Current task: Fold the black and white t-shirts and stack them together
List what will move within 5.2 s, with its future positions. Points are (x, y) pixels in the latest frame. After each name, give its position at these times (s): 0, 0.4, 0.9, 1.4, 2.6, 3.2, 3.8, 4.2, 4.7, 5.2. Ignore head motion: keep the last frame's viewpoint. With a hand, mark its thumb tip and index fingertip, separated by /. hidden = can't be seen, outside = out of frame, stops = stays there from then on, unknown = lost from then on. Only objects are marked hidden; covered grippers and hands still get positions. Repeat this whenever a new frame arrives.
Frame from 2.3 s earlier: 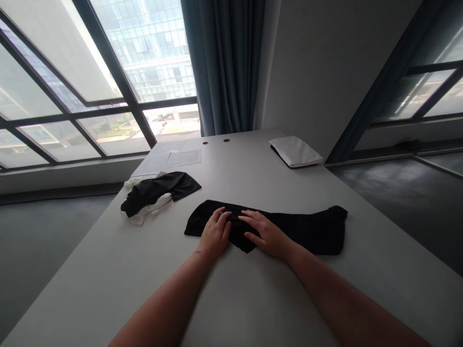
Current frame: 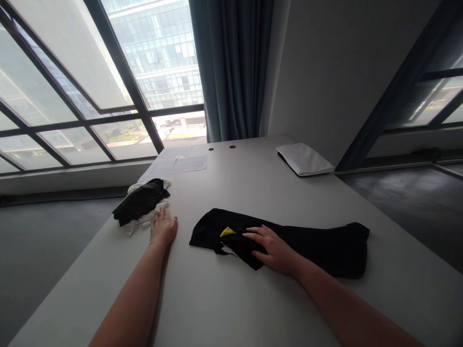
black t-shirt with white LIFE print: (279, 244) (278, 242) (265, 237) (244, 234) (240, 235) (240, 236) stops
left hand: (174, 218)/(167, 210) (216, 237)/(216, 220) (224, 235)/(224, 232) (217, 236)/(220, 226) (208, 227)/(208, 234) (214, 233)/(215, 226) (216, 236)/(217, 230) (214, 237)/(218, 235) (215, 238)/(216, 237) (216, 237)/(219, 231)
right hand: (253, 252)/(242, 235) (250, 248)/(240, 233) (255, 257)/(244, 235) (273, 237)/(268, 236) (273, 240)/(268, 241) (271, 243)/(266, 240) (265, 253)/(258, 239) (270, 245)/(266, 245) (274, 247)/(268, 245) (264, 267)/(255, 251)

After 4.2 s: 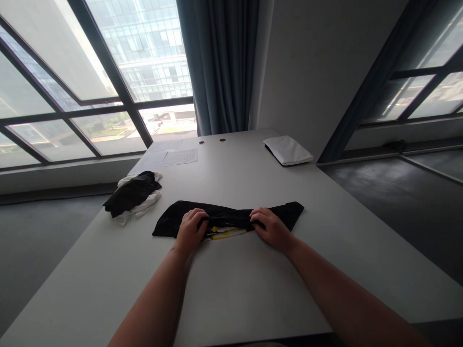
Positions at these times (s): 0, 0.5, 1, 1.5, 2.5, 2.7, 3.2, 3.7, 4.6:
black t-shirt with white LIFE print: (229, 218) (229, 219) (228, 221) (228, 218) (249, 258) (248, 257) (237, 273) (234, 278) (241, 276)
left hand: (206, 220)/(209, 219) (206, 220)/(207, 220) (207, 220)/(210, 215) (214, 231)/(208, 207) (234, 247)/(240, 243) (228, 237)/(233, 230) (205, 223)/(215, 211) (205, 232)/(217, 224) (197, 225)/(194, 229)
right hand: (255, 223)/(251, 224) (258, 224)/(253, 223) (251, 243)/(242, 230) (251, 231)/(245, 221) (258, 213)/(255, 205) (253, 215)/(249, 209) (229, 247)/(223, 248) (249, 275)/(243, 263) (267, 236)/(263, 226)

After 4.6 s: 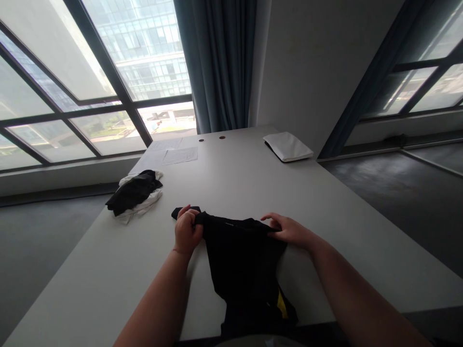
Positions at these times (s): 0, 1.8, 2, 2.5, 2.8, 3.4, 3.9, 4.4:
black t-shirt with white LIFE print: (242, 270) (251, 265) (251, 265) (252, 266) (254, 265) (250, 262) (249, 264) (249, 266)
left hand: (198, 221)/(196, 225) (210, 221)/(208, 208) (210, 221)/(208, 208) (207, 216)/(202, 207) (203, 218)/(202, 217) (189, 209)/(187, 203) (215, 220)/(214, 214) (220, 214)/(216, 205)
right hand: (267, 231)/(263, 222) (316, 200)/(319, 202) unknown

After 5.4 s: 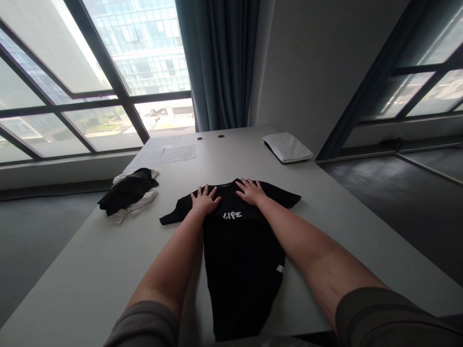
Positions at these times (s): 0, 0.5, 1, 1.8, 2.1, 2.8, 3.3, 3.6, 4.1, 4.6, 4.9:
black t-shirt with white LIFE print: (239, 252) (241, 253) (240, 254) (241, 253) (242, 252) (241, 253) (242, 254) (242, 251) (236, 237) (231, 233) (231, 232)
left hand: (221, 197)/(216, 188) (179, 213)/(170, 207) (167, 207)/(165, 208) (183, 213)/(179, 209) (187, 221)/(184, 214) (156, 208)/(152, 206) (193, 214)/(192, 209) (192, 211)/(191, 204) (193, 191)/(191, 188) (189, 180)/(191, 181) (209, 204)/(208, 192)
right hand: (236, 191)/(237, 182) (237, 190)/(237, 182) (239, 190)/(239, 182) (240, 190)/(240, 182) (241, 190)/(240, 183) (242, 190)/(240, 183) (244, 189)/(243, 184) (242, 187)/(241, 181) (235, 179)/(238, 171) (234, 174)/(238, 168) (234, 174)/(238, 167)

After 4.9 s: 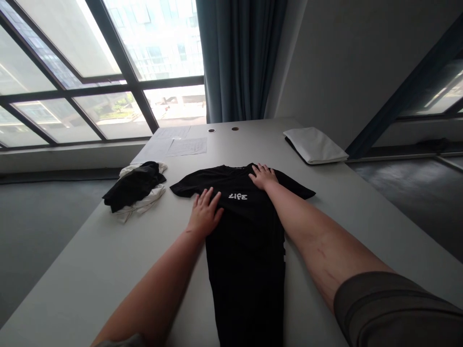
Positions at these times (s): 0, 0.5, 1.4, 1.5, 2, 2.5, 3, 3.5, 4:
black t-shirt with white LIFE print: (244, 240) (245, 242) (243, 244) (242, 243) (246, 220) (245, 209) (248, 212) (246, 207) (246, 204)
left hand: (221, 209)/(221, 194) (218, 252)/(217, 232) (210, 235)/(202, 218) (210, 235)/(202, 218) (219, 214)/(209, 201) (216, 201)/(213, 190) (242, 294)/(248, 257) (234, 252)/(239, 249) (191, 229)/(197, 225)
right hand: (249, 174)/(254, 165) (252, 172)/(254, 166) (274, 244)/(268, 225) (272, 236)/(269, 217) (268, 198)/(270, 185) (271, 190)/(269, 182) (271, 299)/(263, 283) (277, 256)/(280, 260) (290, 242)/(291, 245)

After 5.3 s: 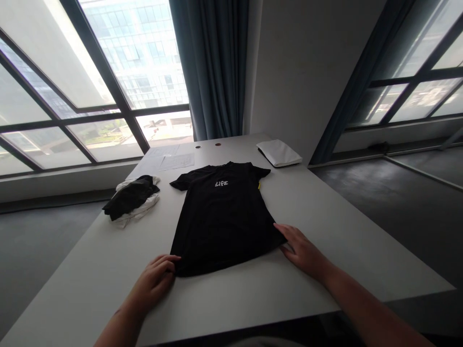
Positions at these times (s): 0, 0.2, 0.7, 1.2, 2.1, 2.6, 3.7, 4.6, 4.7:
black t-shirt with white LIFE print: (225, 217) (224, 218) (223, 220) (223, 226) (224, 229) (224, 229) (227, 232) stops
left hand: (170, 271)/(174, 275) (175, 272)/(175, 267) (165, 274)/(172, 269) (156, 294)/(161, 298) (228, 291)/(238, 266) (222, 282)/(225, 283) (217, 292)/(220, 299) (235, 220)/(236, 208) (234, 220)/(235, 209)
right hand: (285, 245)/(273, 229) (290, 252)/(285, 251) (283, 262)/(276, 254) (293, 267)/(293, 271) (246, 266)/(241, 241) (251, 283)/(244, 280) (265, 266)/(260, 244) (258, 197)/(255, 189) (259, 193)/(257, 187)

